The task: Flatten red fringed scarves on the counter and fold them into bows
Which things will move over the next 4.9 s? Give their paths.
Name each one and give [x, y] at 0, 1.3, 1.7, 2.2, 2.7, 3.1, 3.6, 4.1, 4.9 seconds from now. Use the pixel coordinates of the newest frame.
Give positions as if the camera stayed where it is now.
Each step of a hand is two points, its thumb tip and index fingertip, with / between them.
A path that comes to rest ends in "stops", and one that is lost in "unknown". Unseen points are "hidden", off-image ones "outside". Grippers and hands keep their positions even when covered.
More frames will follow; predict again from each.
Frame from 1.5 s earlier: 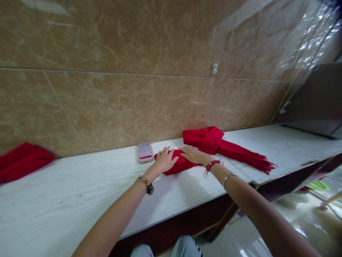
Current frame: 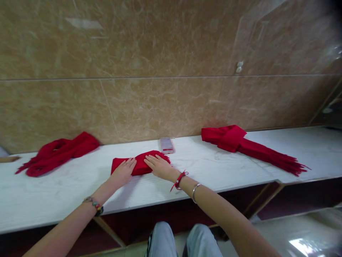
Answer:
red fringed scarf: [140, 164] [139, 165] [139, 166] [142, 166] [132, 166] [132, 164] [130, 164] [134, 165] [138, 163]
left hand: [130, 175]/[138, 162] [147, 152]/[148, 151] [143, 155]/[144, 157] [133, 160]/[131, 161] [137, 151]/[139, 147] [147, 169]/[151, 161] [149, 162]/[152, 157] [165, 164]/[166, 157] [164, 163]/[168, 163]
right hand: [153, 169]/[145, 161] [167, 160]/[166, 162] [173, 161]/[174, 163] [211, 153]/[209, 155] [211, 151]/[207, 149] [197, 159]/[194, 154] [189, 160]/[186, 153] [210, 161]/[205, 155] [214, 158]/[209, 159]

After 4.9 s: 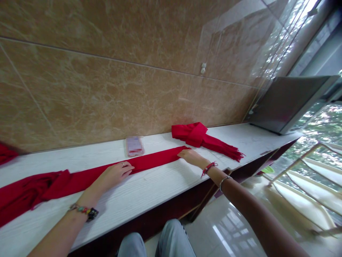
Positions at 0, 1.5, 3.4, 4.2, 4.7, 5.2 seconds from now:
red fringed scarf: [91, 177] [91, 177] [91, 178] [90, 179] [85, 181] [77, 184]
left hand: [129, 171]/[134, 170] [128, 169]/[132, 168] [127, 175]/[138, 171] stops

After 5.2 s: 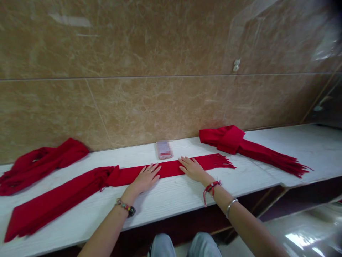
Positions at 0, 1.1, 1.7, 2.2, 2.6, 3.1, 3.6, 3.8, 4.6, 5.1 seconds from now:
red fringed scarf: [124, 176] [117, 184] [110, 187] [93, 193] [87, 194] [88, 185] [127, 181] [128, 177] [142, 174] [142, 173]
left hand: [160, 176]/[161, 168] [49, 203]/[54, 191] [50, 192]/[60, 186] [39, 208]/[41, 195] [29, 207]/[29, 194] [60, 188]/[65, 172] [139, 174]/[139, 164] [144, 172]/[144, 163] [143, 169]/[143, 169] [135, 164]/[134, 166]
right hand: [180, 168]/[178, 161] [176, 173]/[172, 165] [105, 180]/[102, 185] [60, 190]/[63, 186] [54, 191]/[56, 191] [110, 152]/[110, 150] [188, 151]/[188, 152] [194, 148]/[193, 149] [205, 147]/[203, 148] [201, 153]/[201, 153]

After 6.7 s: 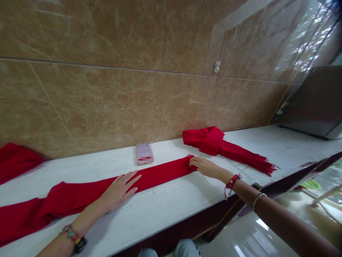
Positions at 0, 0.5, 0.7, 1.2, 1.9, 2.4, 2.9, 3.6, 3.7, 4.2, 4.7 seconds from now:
left hand: [137, 188]/[141, 176] [167, 177]/[168, 169] [170, 183]/[172, 171] stops
right hand: [197, 167]/[189, 168] [190, 171]/[185, 173] [197, 172]/[191, 174] [202, 166]/[195, 166] [205, 165]/[200, 167] [210, 166]/[208, 169] [197, 169]/[195, 172] [197, 171]/[197, 175] [204, 170]/[203, 173] [193, 173]/[191, 177] [197, 169]/[193, 171]

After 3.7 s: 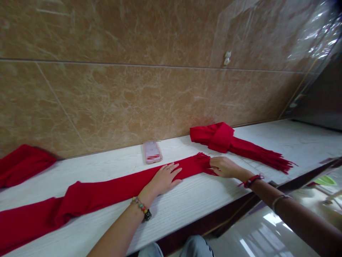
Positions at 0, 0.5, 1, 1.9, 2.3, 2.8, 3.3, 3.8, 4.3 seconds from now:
red fringed scarf: [107, 193] [107, 193] [109, 191] [113, 190] [115, 189] [115, 188] [115, 189] [117, 187] [119, 188]
right hand: [215, 168]/[214, 171] [205, 172]/[203, 176] [209, 167]/[204, 169] [209, 170]/[205, 175] [217, 163]/[213, 165] [202, 167]/[195, 167] unknown

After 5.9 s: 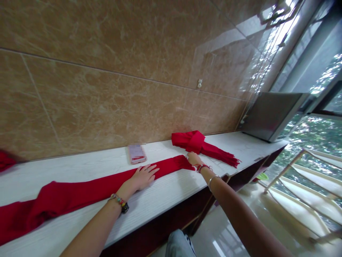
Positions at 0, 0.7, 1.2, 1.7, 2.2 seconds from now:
right hand: [189, 158]/[186, 157] [188, 159]/[187, 155] [182, 165]/[179, 158] [159, 171]/[155, 165] [163, 175]/[159, 170]

